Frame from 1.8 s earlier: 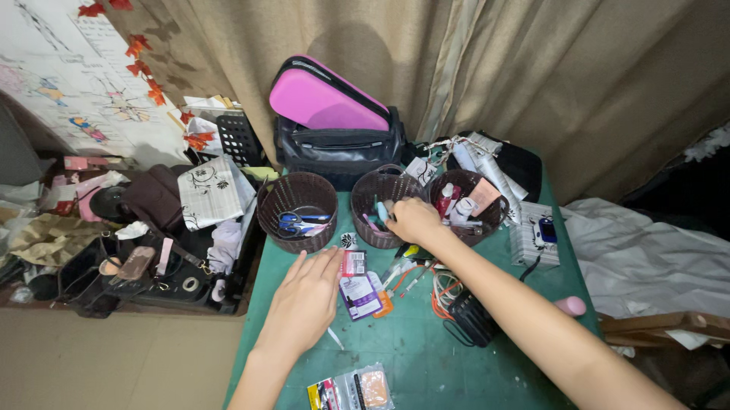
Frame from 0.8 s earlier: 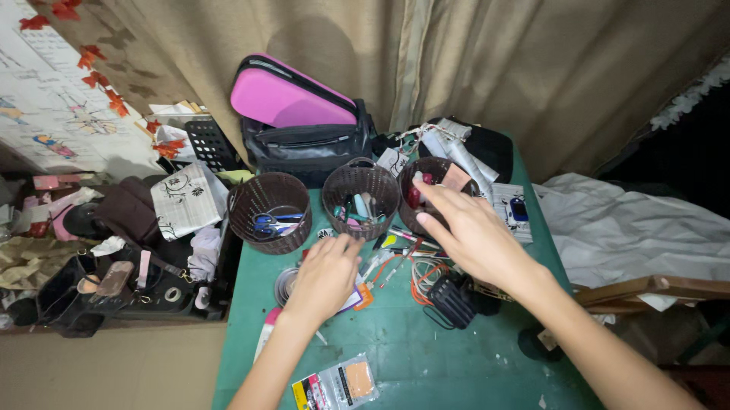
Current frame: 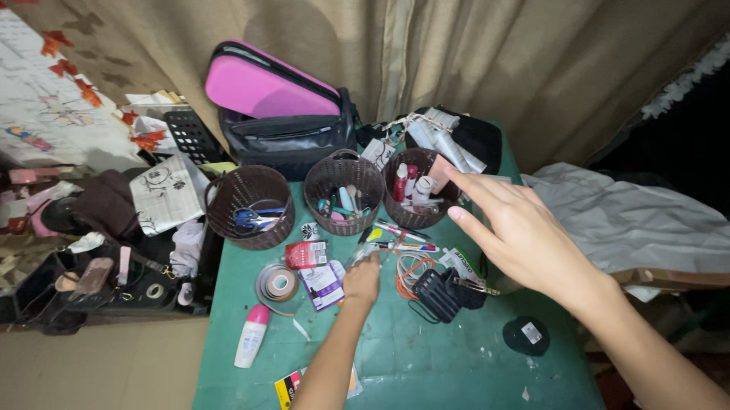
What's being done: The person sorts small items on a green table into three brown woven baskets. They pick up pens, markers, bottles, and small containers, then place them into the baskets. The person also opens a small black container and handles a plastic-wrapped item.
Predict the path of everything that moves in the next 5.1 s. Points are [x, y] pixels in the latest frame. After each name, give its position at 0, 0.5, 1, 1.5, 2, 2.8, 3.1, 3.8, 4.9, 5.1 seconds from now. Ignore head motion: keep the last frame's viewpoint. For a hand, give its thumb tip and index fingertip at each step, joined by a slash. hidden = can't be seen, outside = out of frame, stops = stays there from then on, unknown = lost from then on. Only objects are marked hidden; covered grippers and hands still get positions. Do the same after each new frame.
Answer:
red-capped pen: [391, 247] [377, 257] [299, 221] [246, 204] [246, 200] stops
white multicolor click pen: [411, 247] [411, 247] [411, 247] [411, 247] [411, 247] [411, 247] [411, 247] [411, 247] [303, 221] [260, 218]
left hand: [372, 268]/[373, 253] [357, 293]/[362, 278] [265, 264]/[270, 249] [219, 229]/[219, 222] [257, 212]/[259, 211] [386, 220]/[378, 223] [400, 233]/[397, 230] [393, 246]/[396, 238] [270, 229]/[271, 219] [226, 228]/[227, 214]
right hand: [454, 217]/[450, 166] [442, 219]/[438, 171] [410, 218]/[403, 172] [416, 217]/[408, 169] [426, 208]/[419, 166] [463, 202]/[458, 157] [483, 200]/[479, 157] [528, 196]/[524, 156] [446, 211]/[434, 175] [442, 208]/[430, 172]

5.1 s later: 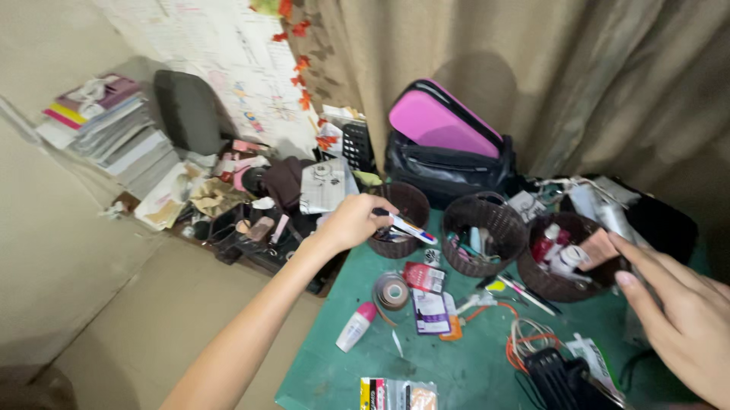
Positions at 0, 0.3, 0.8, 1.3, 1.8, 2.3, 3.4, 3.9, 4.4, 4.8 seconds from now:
white multicolor click pen: [407, 227] [377, 212] [386, 221] [393, 229] stops
white pen with pink band: [524, 293] [524, 293] [524, 293] [524, 293] [524, 293] [524, 293] [493, 298] [403, 249] [399, 234] [399, 234]
left hand: [391, 223]/[394, 213] [369, 207]/[371, 200] [410, 244]/[401, 241] [496, 276]/[489, 269] [526, 307]/[528, 294] [522, 294]/[534, 282] [466, 290]/[468, 286] [365, 245]/[370, 245] [385, 224]/[387, 224] [410, 237]/[407, 239]
right hand: [623, 277]/[618, 236] [623, 274]/[622, 233] [642, 285]/[641, 245] [669, 295]/[674, 251] [718, 308]/[721, 263] outside [662, 291]/[655, 249] [606, 292]/[598, 248] [628, 302]/[627, 257] [642, 303]/[644, 260]

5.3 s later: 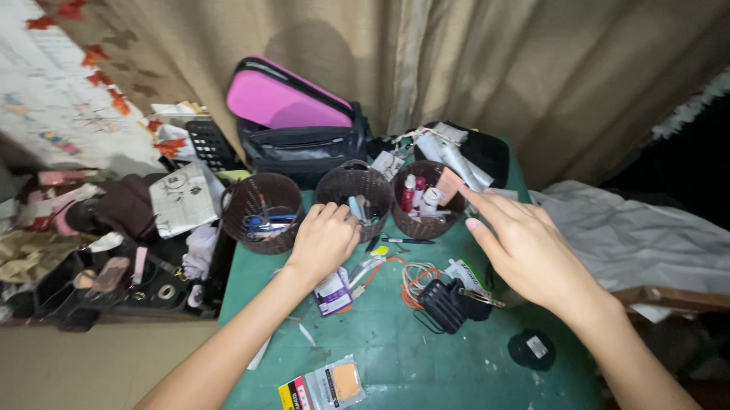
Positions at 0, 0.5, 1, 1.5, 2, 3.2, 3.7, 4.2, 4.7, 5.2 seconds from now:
dark blue pen: [411, 240] [411, 240] [411, 240] [400, 256] [337, 231] hidden hidden hidden hidden hidden
left hand: [357, 231]/[349, 228] [397, 249]/[396, 239] [402, 248]/[406, 234] [401, 249]/[402, 244] [336, 231]/[332, 220] [268, 236]/[267, 232] [331, 238]/[324, 237] [353, 234]/[349, 232] [342, 233]/[338, 231] [292, 256]/[290, 254]
right hand: [472, 228]/[467, 186] [501, 220]/[497, 186] [538, 223]/[536, 189] [524, 219]/[521, 185] [469, 222]/[464, 187] [459, 231]/[452, 191] [460, 236]/[456, 197] [471, 231]/[459, 199] [407, 259]/[397, 231] [361, 286]/[350, 280]

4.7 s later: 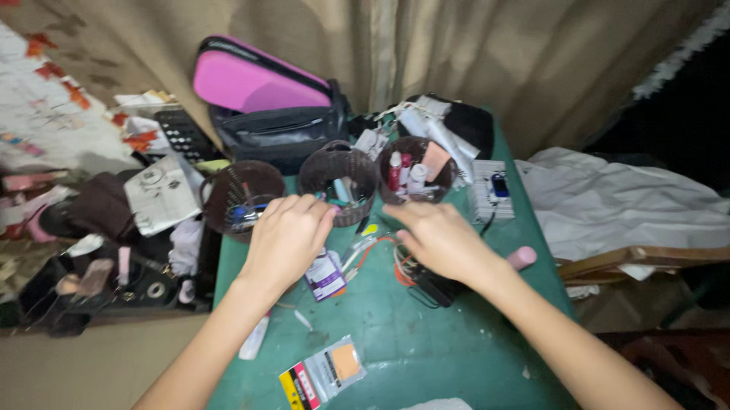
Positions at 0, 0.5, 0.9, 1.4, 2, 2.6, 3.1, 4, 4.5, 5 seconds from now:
translucent gray pen: [352, 251] [356, 246] [359, 242] [364, 236] [379, 201] [366, 193] [277, 183] hidden hidden hidden
left hand: [331, 214]/[326, 213] [281, 241]/[279, 240] [275, 252]/[272, 248] [275, 253]/[271, 253] [283, 254]/[278, 256] [294, 271]/[289, 269] [229, 276]/[225, 258] [272, 231]/[270, 208] [314, 216]/[312, 197] [327, 221]/[328, 205]
right hand: [399, 236]/[387, 209] [354, 267]/[343, 262] [349, 263]/[344, 259] [356, 233]/[356, 220] [383, 192]/[379, 187] [357, 168]/[355, 169] [270, 185]/[270, 177] [331, 225]/[324, 211] [403, 224]/[393, 202] [421, 224]/[413, 183]

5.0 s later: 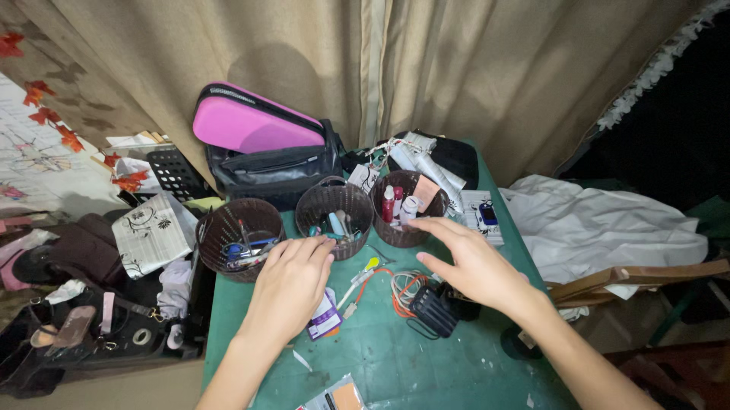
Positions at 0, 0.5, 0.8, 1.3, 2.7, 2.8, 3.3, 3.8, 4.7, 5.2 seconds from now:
purple and white sachet: [324, 315] [324, 315] [324, 315] [324, 315] [434, 193] [436, 182] [428, 174] [414, 199] [412, 206] [412, 206]
left hand: [329, 260]/[329, 244] [329, 265]/[329, 248] [316, 272]/[315, 252] [280, 295]/[278, 273] [317, 267]/[317, 250] [316, 267]/[315, 249] [303, 270]/[303, 252] [321, 263]/[322, 245] [328, 284]/[333, 261] [324, 285]/[327, 261]
right hand: [420, 261]/[411, 222] [413, 277]/[402, 244] [363, 308]/[353, 287] [331, 323]/[339, 299] [444, 216]/[447, 217] [443, 205]/[449, 206] [438, 185]/[443, 181] [426, 202]/[430, 191] [436, 262]/[431, 242] [451, 285]/[449, 255]

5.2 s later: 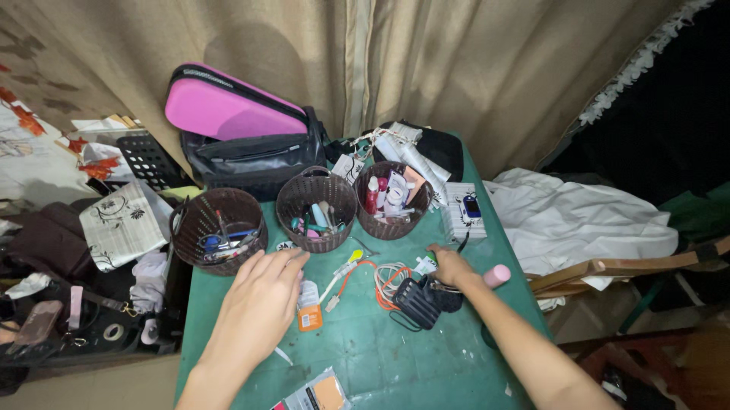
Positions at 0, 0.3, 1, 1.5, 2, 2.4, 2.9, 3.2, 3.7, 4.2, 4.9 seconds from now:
green and white sachet: [427, 264] [434, 263] [412, 170] [396, 179] [383, 188] [386, 195] stops
orange and white sachet: [309, 307] [309, 307] [309, 307] [309, 307] [309, 307] [309, 307] [309, 307] [300, 323] [318, 297] [375, 208] [390, 170]
left hand: [299, 280]/[302, 255] [299, 278]/[303, 254] [295, 271]/[298, 247] [279, 273]/[281, 247] [276, 270]/[280, 247] [271, 283]/[273, 257] [230, 312]/[232, 286] [219, 326]/[219, 301] [256, 294]/[259, 269] [295, 275]/[282, 246] [278, 272]/[263, 234]
right hand: [432, 276]/[430, 247] [431, 257]/[432, 249] [424, 168]/[429, 157] [407, 178]/[414, 170] [382, 206]/[381, 172] [330, 275]/[321, 246] [305, 303]/[299, 273] [303, 303]/[301, 278] [329, 282]/[327, 273] [395, 199]/[395, 191] [397, 163]/[399, 160]

